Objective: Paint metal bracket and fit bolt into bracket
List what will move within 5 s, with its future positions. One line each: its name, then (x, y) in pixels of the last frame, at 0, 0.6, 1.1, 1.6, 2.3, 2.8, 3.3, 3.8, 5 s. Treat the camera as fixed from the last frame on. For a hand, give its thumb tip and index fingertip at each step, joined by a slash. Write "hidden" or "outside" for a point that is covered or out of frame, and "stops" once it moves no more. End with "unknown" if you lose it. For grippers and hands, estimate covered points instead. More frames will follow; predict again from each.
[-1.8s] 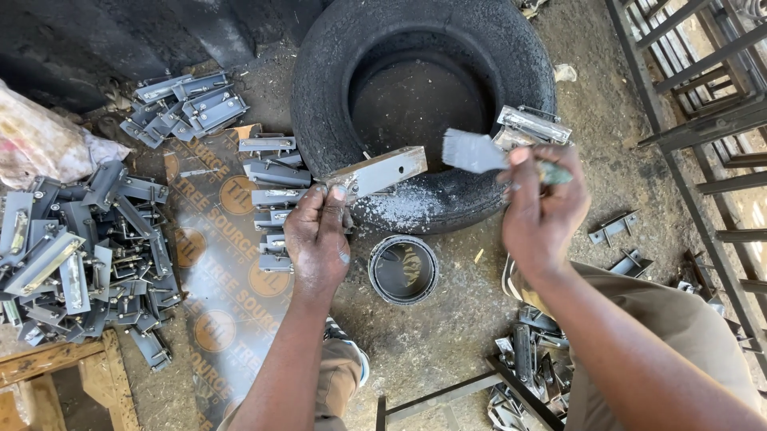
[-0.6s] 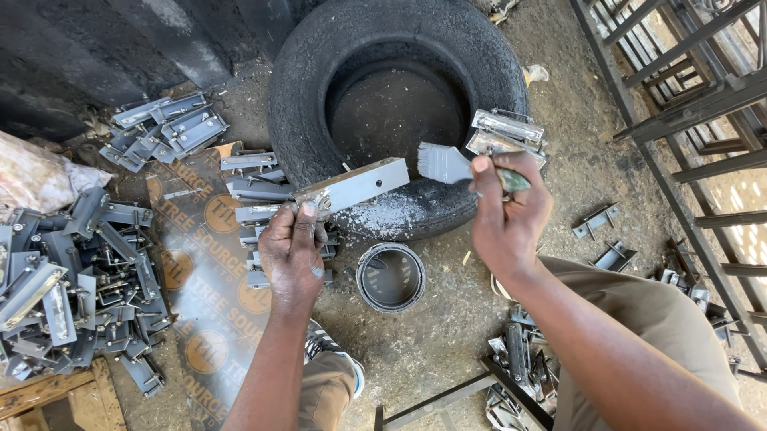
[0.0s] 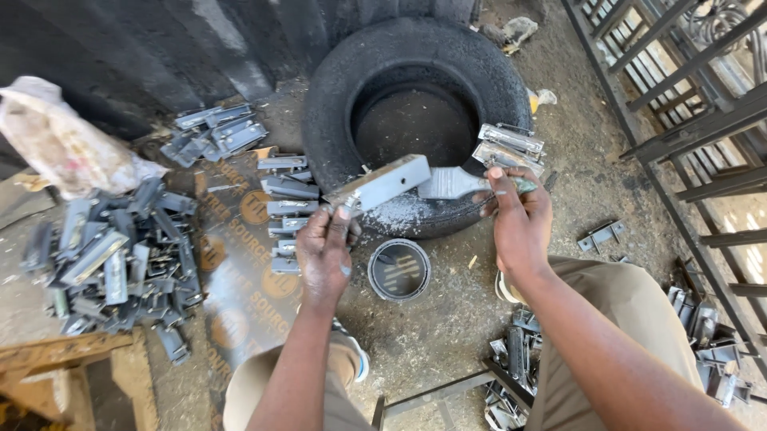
metal angle bracket with bolts: (378, 186) (389, 263) (354, 260) (344, 262) (334, 267) (333, 258) (365, 254) (376, 249) (375, 254)
paintbrush with green handle: (477, 183) (481, 247) (435, 237) (405, 278) (410, 277) (444, 227) (435, 223) (434, 218) (440, 221)
left hand: (346, 212)/(354, 210) (369, 305)/(365, 301) (334, 283)/(331, 296) (330, 291)/(336, 300) (324, 287)/(329, 298) (321, 279)/(327, 288) (336, 282)/(339, 282) (351, 284)/(348, 290) (348, 287)/(345, 290)
right hand: (498, 172)/(489, 179) (503, 231)/(498, 236) (444, 225)/(443, 230) (404, 271)/(409, 268) (409, 280)/(411, 275) (470, 208)/(459, 219) (452, 197)/(448, 210) (447, 196)/(445, 206) (458, 199)/(454, 211)

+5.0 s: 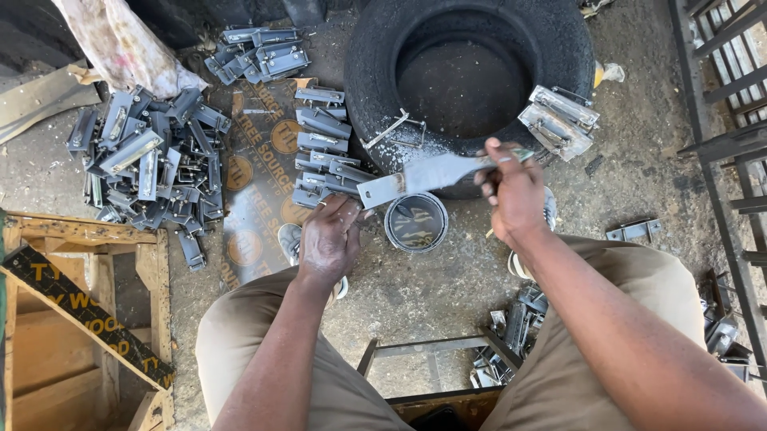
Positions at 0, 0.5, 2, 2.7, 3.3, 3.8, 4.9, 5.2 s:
metal angle bracket with bolts: (395, 187) (392, 187) (385, 179) (391, 182) (396, 186) (386, 179) (379, 204) (375, 196)
paintbrush with green handle: (467, 165) (458, 175) (480, 154) (484, 151) (457, 165) (485, 153) (429, 192) (459, 174)
left hand: (363, 213)/(359, 217) (364, 211)/(357, 215) (353, 207)/(348, 211) (361, 208)/(353, 213) (367, 211)/(361, 216) (357, 201)/(353, 214) (359, 196)/(365, 205) (345, 193)/(356, 201)
right hand: (491, 144)/(484, 156) (461, 163)/(464, 172) (497, 137)/(491, 152) (504, 131)/(499, 144) (486, 139)/(476, 150) (506, 137)/(503, 152) (445, 166)/(446, 182) (471, 147)/(464, 166)

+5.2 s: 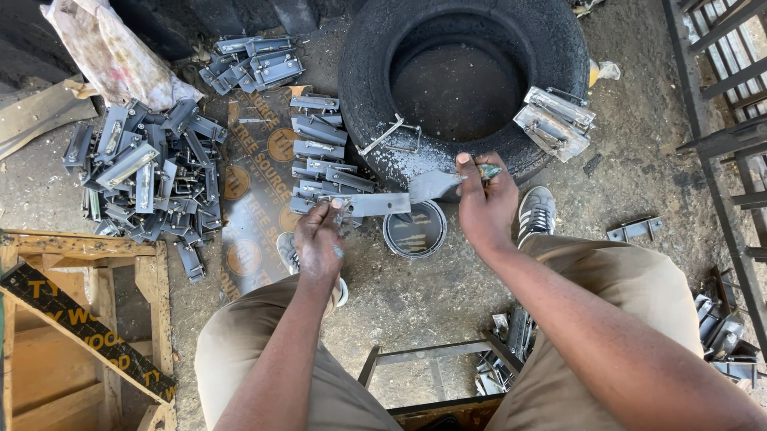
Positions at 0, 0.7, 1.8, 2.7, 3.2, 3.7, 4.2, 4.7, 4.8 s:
metal angle bracket with bolts: (370, 205) (382, 205) (390, 214) (386, 200) (379, 201) (376, 184) (371, 183) (384, 186) (382, 190)
paintbrush with green handle: (453, 181) (449, 186) (421, 207) (458, 178) (439, 186) (456, 172) (396, 225) (462, 169) (456, 170)
left hand: (341, 203)/(351, 211) (343, 208)/(352, 223) (361, 213)/(368, 230) (349, 206)/(360, 221) (341, 206)/(351, 224) (330, 200)/(345, 216) (327, 198)/(342, 215) (337, 198)/(349, 218) (343, 199)/(351, 215)
right hand: (464, 154)/(459, 172) (455, 169)/(452, 180) (432, 182)/(437, 197) (464, 161)/(464, 178) (450, 175)/(449, 185) (459, 167)/(464, 180) (397, 241)/(397, 238) (473, 150)/(464, 164) (467, 148)/(460, 161)

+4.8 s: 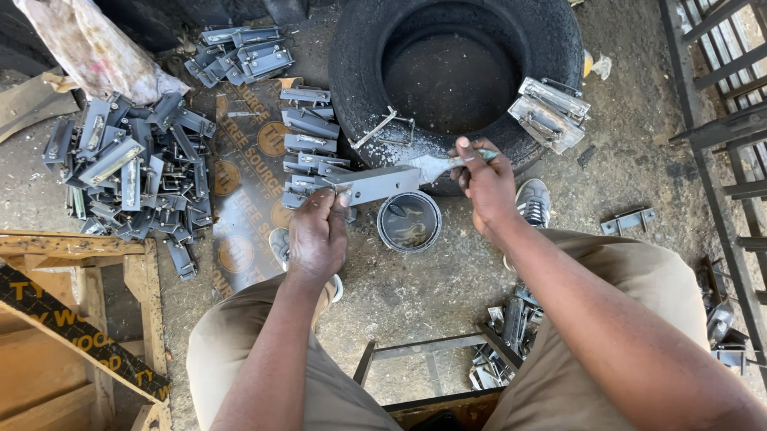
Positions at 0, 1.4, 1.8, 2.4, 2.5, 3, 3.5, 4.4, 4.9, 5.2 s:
metal angle bracket with bolts: (376, 184) (368, 193) (360, 200) (350, 177) (343, 174) (348, 179) (358, 163) (383, 162) (386, 157) (390, 170)
paintbrush with green handle: (452, 163) (445, 152) (448, 175) (414, 222) (412, 224) (408, 236) (438, 187) (443, 133) (417, 178) (454, 137)
left hand: (337, 194)/(345, 210) (346, 216)/(336, 220) (356, 226)/(357, 229) (345, 202)/(356, 205) (345, 200)/(355, 205) (346, 206)/(354, 213) (353, 200)/(359, 204) (361, 197)/(363, 202) stops
right hand: (463, 140)/(456, 154) (465, 125)/(464, 143) (445, 156)/(449, 168) (415, 225)/(413, 219) (414, 225)/(412, 219) (411, 237)/(408, 235) (452, 174)/(451, 179) (459, 132)/(453, 129) (433, 174)/(427, 175) (463, 137)/(461, 138)

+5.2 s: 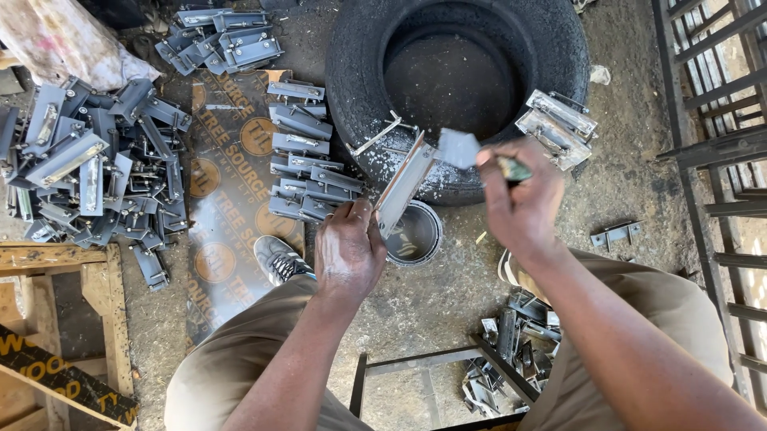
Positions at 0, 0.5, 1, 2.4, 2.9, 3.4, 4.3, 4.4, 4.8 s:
paintbrush with green handle: (482, 157) (445, 205) (439, 209) (468, 164) (480, 150) (460, 165) (477, 145) (475, 143) (513, 125)
right hand: (491, 158)/(490, 159) (458, 192)/(452, 199) (449, 198)/(446, 203) (485, 160)/(483, 156) (487, 162)/(489, 158) (473, 172)/(472, 171) (486, 152)/(486, 152) (479, 151)/(482, 151) (535, 113)/(536, 117)

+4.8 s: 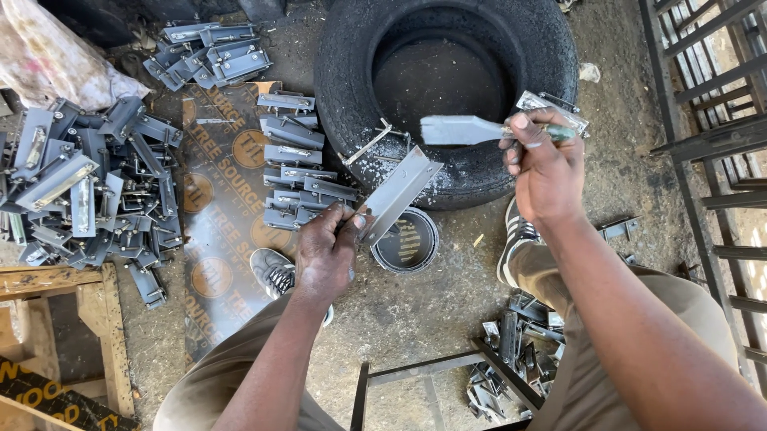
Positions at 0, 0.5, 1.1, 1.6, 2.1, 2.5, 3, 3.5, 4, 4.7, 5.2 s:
paintbrush with green handle: (497, 132) (450, 177) (477, 150) (479, 148) (463, 163) (446, 181) (450, 171) (434, 189) stops
right hand: (519, 119)/(520, 123) (461, 179)/(455, 166) (489, 151)/(482, 145) (484, 151)/(481, 143) (470, 171)/(472, 166) (456, 186)/(457, 183) (460, 181)/(459, 176) (445, 196)/(441, 188) (448, 192)/(447, 185) (446, 199)/(444, 192) (445, 194)/(443, 190)

